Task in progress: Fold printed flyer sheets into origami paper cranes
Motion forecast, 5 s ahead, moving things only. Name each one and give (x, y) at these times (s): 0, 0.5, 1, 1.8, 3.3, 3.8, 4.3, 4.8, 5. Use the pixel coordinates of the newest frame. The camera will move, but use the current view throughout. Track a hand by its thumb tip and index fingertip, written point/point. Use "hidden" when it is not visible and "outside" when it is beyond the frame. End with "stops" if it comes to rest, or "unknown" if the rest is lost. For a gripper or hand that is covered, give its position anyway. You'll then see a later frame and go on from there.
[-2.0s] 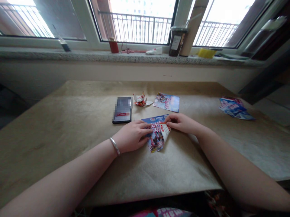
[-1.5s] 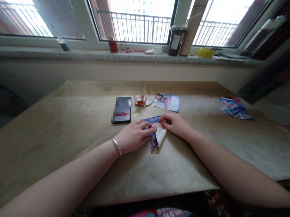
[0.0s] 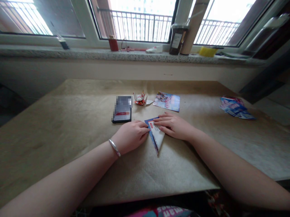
left hand: (148, 133)/(151, 133) (147, 133)/(149, 133) (147, 132)/(147, 133) (150, 133)/(152, 130) (152, 134)/(154, 130) (152, 135)/(159, 131) (153, 136)/(161, 131) stops
right hand: (159, 128)/(152, 125) (158, 129)/(150, 124) (157, 129)/(149, 124) (156, 129)/(149, 124) (161, 130)/(162, 128) (162, 130)/(162, 127) (162, 130)/(163, 128) (163, 130)/(164, 123) (165, 125)/(166, 120)

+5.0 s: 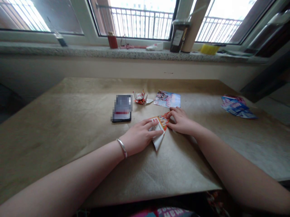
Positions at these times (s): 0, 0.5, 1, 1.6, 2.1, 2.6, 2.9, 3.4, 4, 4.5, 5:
printed square flyer sheet: (160, 128) (160, 128) (160, 128) (161, 128) (161, 128) (161, 127) (160, 127) (159, 128) (157, 123) (154, 120) (153, 119)
left hand: (153, 136)/(163, 132) (153, 136)/(162, 132) (154, 135)/(163, 133) (154, 136)/(163, 133) (154, 136)/(163, 133) (153, 136)/(163, 133) (153, 135)/(161, 130) (153, 134)/(162, 134) (155, 142)/(161, 140) (146, 129)/(152, 130) (150, 131)/(155, 128)
right hand: (166, 124)/(167, 119) (164, 128)/(166, 120) (170, 118)/(171, 117) (172, 115)/(173, 114) (173, 112)/(174, 113) (174, 111)/(174, 111) (167, 121)/(164, 121) (165, 130)/(163, 129) (165, 126)/(162, 121) (163, 127)/(159, 129) (159, 128)/(155, 129)

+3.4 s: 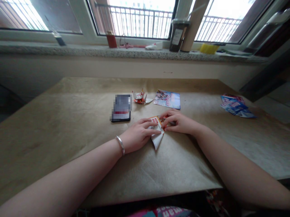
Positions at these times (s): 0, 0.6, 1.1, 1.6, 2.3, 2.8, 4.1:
printed square flyer sheet: (158, 128) (156, 123) (153, 120) (153, 119) (152, 120) stops
left hand: (152, 134)/(161, 134) (154, 142)/(161, 139) (145, 129)/(151, 129) (149, 131)/(154, 128) (148, 129)/(146, 129) (145, 129)/(142, 131) (129, 130)/(131, 135)
right hand: (164, 130)/(163, 129) (164, 126)/(161, 121) (162, 127)/(158, 129) (159, 127)/(155, 129) stops

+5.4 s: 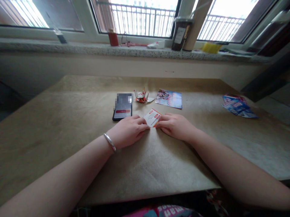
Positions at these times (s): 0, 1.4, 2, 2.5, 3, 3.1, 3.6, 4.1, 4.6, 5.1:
printed square flyer sheet: (153, 119) (158, 120) (158, 120) (158, 120) (158, 120) (158, 120) (157, 121) (156, 125) (161, 126) (161, 127)
left hand: (146, 131)/(150, 130) (149, 133)/(154, 128) (148, 132)/(152, 129) (149, 132)/(154, 129) (148, 132)/(153, 128) (148, 132)/(152, 127) (150, 131)/(151, 130) (149, 134)/(153, 122) (150, 132)/(153, 130) (149, 132)/(150, 131)
right hand: (161, 127)/(156, 128) (186, 122)/(179, 128) (188, 122)/(181, 128) (180, 123)/(180, 124) (181, 124)/(182, 124) (181, 124)/(182, 125) (174, 121)/(171, 121) (166, 123)/(165, 120) (162, 126)/(161, 115) (164, 127)/(160, 118)

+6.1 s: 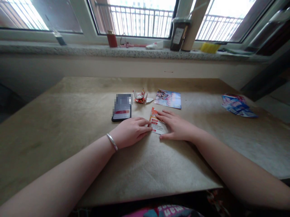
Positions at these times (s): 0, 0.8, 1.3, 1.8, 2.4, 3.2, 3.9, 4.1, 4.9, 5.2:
printed square flyer sheet: (158, 125) (154, 122) (156, 120) (159, 119) (159, 122) (157, 126) (156, 128) (156, 129) (155, 124) (156, 127)
left hand: (148, 132)/(153, 130) (146, 131)/(147, 129) (147, 133)/(151, 132) (147, 135)/(152, 131) (148, 134)/(151, 131) (149, 138)/(152, 128) (148, 143)/(154, 127) (149, 143)/(154, 125) (149, 136)/(153, 127) (149, 137)/(154, 129)
right hand: (161, 139)/(156, 117) (162, 129)/(160, 129) (164, 123)/(165, 125) (168, 115)/(167, 113) (170, 117)/(167, 111) (168, 127)/(156, 123) (165, 142)/(155, 128) (167, 147)/(155, 129) (168, 132)/(160, 136) (171, 127)/(167, 132)

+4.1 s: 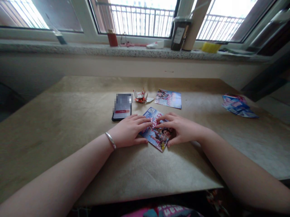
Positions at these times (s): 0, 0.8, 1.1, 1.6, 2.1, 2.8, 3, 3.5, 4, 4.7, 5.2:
left hand: (149, 142)/(154, 125) (149, 136)/(153, 126) (149, 136)/(154, 128) (148, 135)/(154, 129) (148, 133)/(156, 126) (147, 131)/(152, 128) (147, 130)/(150, 127) (146, 129)/(149, 126) (144, 130)/(149, 129) (146, 129)/(151, 126) (148, 129)/(151, 125)
right hand: (167, 146)/(155, 128) (169, 132)/(160, 135) (171, 126)/(167, 131) (166, 122)/(166, 127) (162, 122)/(160, 121) (161, 128)/(157, 126) (160, 128)/(156, 124) (158, 128)/(153, 122) (158, 126)/(152, 121) (156, 125)/(151, 119) (156, 125)/(151, 118)

